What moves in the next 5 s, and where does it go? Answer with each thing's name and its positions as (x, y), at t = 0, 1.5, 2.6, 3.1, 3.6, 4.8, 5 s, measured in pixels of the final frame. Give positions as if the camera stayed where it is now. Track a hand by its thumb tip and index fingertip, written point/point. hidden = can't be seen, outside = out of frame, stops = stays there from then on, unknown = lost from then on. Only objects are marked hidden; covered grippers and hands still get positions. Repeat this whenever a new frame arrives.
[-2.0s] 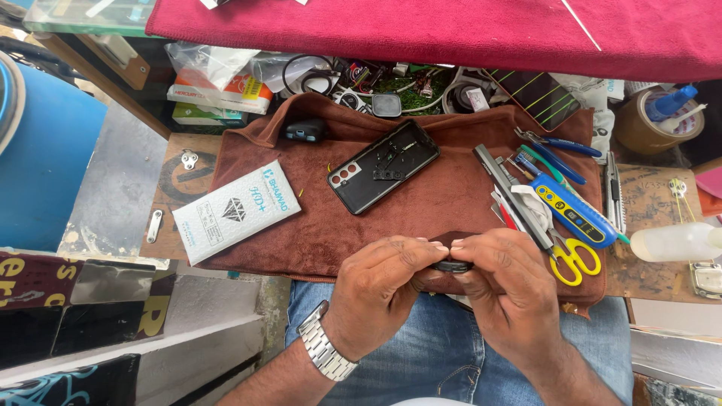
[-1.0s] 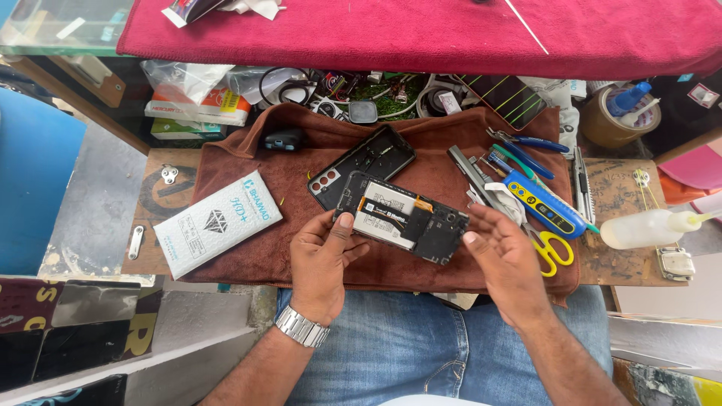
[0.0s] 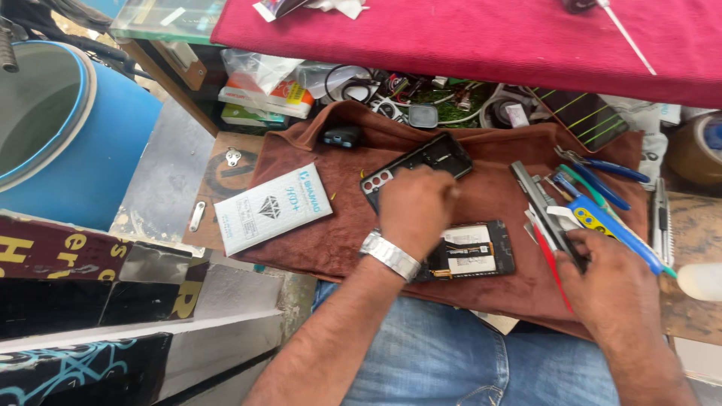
grey pen-style electric screwdriver: (546, 214) (602, 248) (619, 240) (583, 197) (563, 198) (559, 208) (562, 208)
left hand: (450, 193)/(450, 192) (493, 224)/(476, 224) (501, 238)/(497, 233) (492, 243)/(499, 228) (492, 245)/(497, 228) (441, 187)/(439, 182) (401, 170)/(399, 165)
right hand: (559, 255)/(571, 237) (577, 247)/(564, 237) (553, 239)/(557, 224) (540, 210)/(556, 197) (521, 219)/(538, 197) (517, 227)/(537, 208) (518, 225)/(539, 209)

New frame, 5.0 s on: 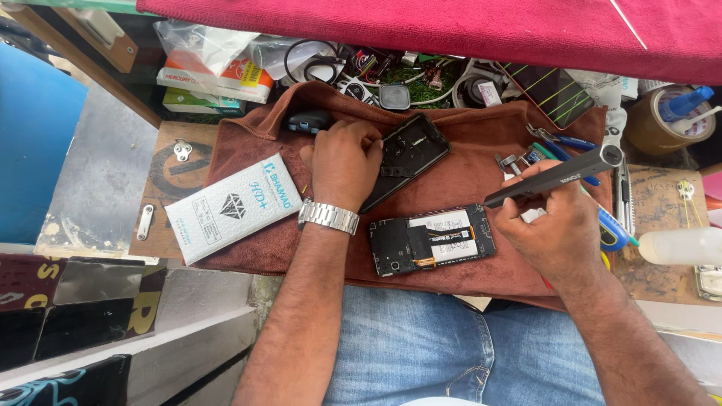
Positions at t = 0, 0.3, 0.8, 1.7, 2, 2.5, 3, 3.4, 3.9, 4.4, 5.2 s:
grey pen-style electric screwdriver: (552, 177) (556, 175) (557, 169) (559, 159) (557, 161) (556, 168) (600, 187) (603, 193) (616, 199) (578, 208) (553, 208)
left hand: (379, 144)/(376, 139) (386, 150)/(387, 144) (429, 129)/(413, 133) (467, 207)/(470, 207) (466, 206)/(468, 206) (473, 210)/(470, 208) (482, 217)/(478, 210) (484, 222)/(479, 216) (489, 224)/(486, 219) (470, 241)/(481, 229) (466, 209)/(466, 199)
right hand: (504, 197)/(526, 179) (506, 193)/(529, 177) (512, 198)/(526, 175) (517, 196)/(528, 167) (516, 196)/(530, 166) (516, 199)/(528, 173) (539, 202)/(564, 181) (541, 208)/(566, 185) (553, 212)/(580, 191) (523, 228)/(531, 209) (506, 229)/(520, 205)

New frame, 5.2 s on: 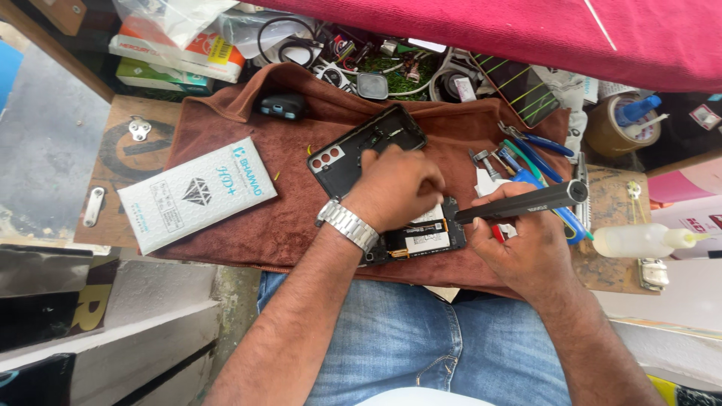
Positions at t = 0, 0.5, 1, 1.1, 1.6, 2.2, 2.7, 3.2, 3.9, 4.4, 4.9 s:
grey pen-style electric screwdriver: (520, 203) (528, 197) (527, 195) (528, 193) (528, 194) (526, 192) (523, 190) (521, 191) (577, 202) (582, 212) (585, 218)
left hand: (438, 203)/(438, 194) (346, 123)/(343, 122) (372, 147)/(370, 140) (370, 147)/(370, 141) (376, 142)/(369, 139) (421, 165)/(407, 162) (444, 202)/(442, 204) (454, 206)/(437, 199) (456, 218)/(452, 211) (463, 224)/(460, 215) (468, 236)/(465, 231)
right hand: (476, 223)/(490, 199) (478, 216)/(497, 194) (478, 215)/(490, 199) (477, 214)/(488, 201) (476, 215)/(492, 197) (478, 216)/(493, 198) (479, 215)/(496, 188) (477, 217)/(494, 193) (518, 210)/(542, 196) (527, 216)/(551, 203) (530, 225)/(554, 212)

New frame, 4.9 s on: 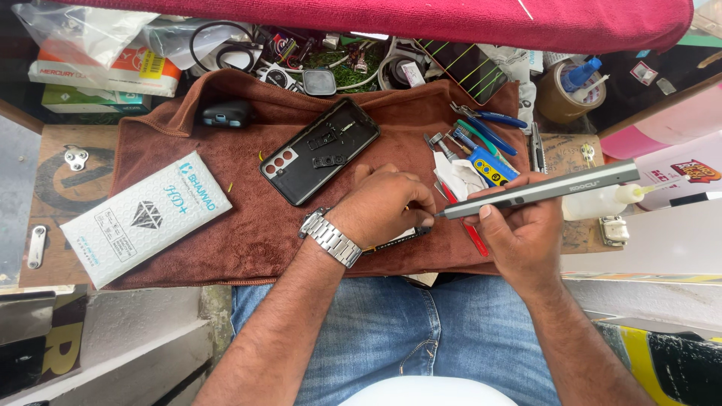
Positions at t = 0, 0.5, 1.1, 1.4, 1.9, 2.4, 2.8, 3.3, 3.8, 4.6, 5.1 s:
opened black smartphone with exposed battery: (393, 238) (393, 238) (362, 226) stops
grey pen-style electric screwdriver: (538, 192) (512, 208) (502, 212) (503, 210) (498, 207) stops
left hand: (431, 225)/(428, 220) (419, 244)/(433, 233) (415, 247)/(425, 209) (417, 248)/(422, 209) (411, 243)/(420, 205) (418, 228)/(422, 195) (294, 126)/(289, 125) (323, 152)/(321, 142) (321, 148)/(319, 144) (322, 150)/(319, 148) (325, 138)/(314, 131)
right hand: (488, 206)/(509, 189) (467, 228)/(470, 212) (459, 231)/(469, 209) (456, 229)/(468, 212) (454, 228)/(463, 209) (456, 228)/(467, 203) (455, 224)/(465, 206) (455, 224)/(464, 210) (454, 224)/(463, 207) (456, 226)/(463, 206) (457, 227)/(464, 200)

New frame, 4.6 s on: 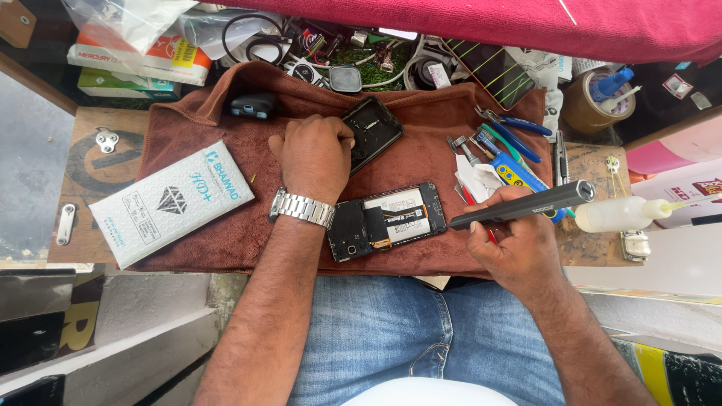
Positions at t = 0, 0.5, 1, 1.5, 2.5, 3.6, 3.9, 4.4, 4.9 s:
grey pen-style electric screwdriver: (521, 206) (520, 204) (565, 205) (566, 205) (597, 198) (546, 205) (558, 202) stops
left hand: (349, 145)/(346, 142) (352, 133)/(342, 125) (381, 138)/(361, 138) (383, 131)/(380, 132) (467, 207)/(458, 201) (445, 233)/(443, 230) stops
right hand: (477, 226)/(485, 207) (478, 226)/(487, 201) (514, 215)/(528, 203) (514, 214)/(530, 202) (544, 199)/(568, 187) (492, 222)/(499, 209) (505, 215)/(524, 199) (502, 217)/(521, 199) (500, 214)/(515, 201)

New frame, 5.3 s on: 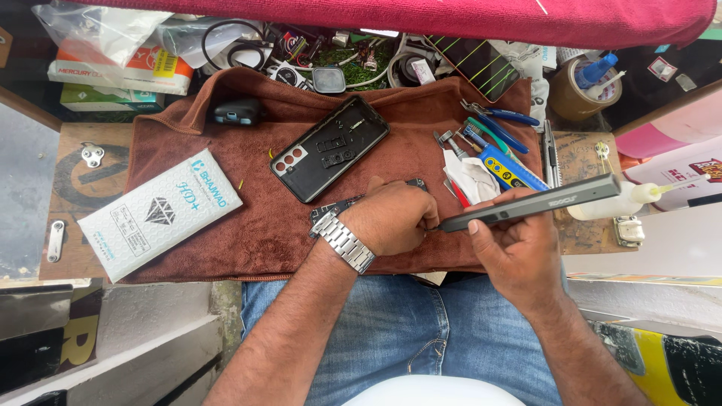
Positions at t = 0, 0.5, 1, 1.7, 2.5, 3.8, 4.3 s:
grey pen-style electric screwdriver: (528, 205) (504, 218) (500, 221) (490, 223) (495, 219) stops
left hand: (417, 236)/(430, 234) (409, 238)/(427, 231) (407, 239)/(428, 232) (410, 242)/(426, 233) (306, 133)/(308, 126) (316, 146)/(315, 135) (308, 142)/(312, 133)
right hand: (476, 224)/(494, 204) (454, 232)/(465, 215) (451, 235)/(459, 221) (448, 238)/(458, 216) (449, 236)/(452, 222) (450, 236)/(456, 219) (452, 235)/(462, 218)

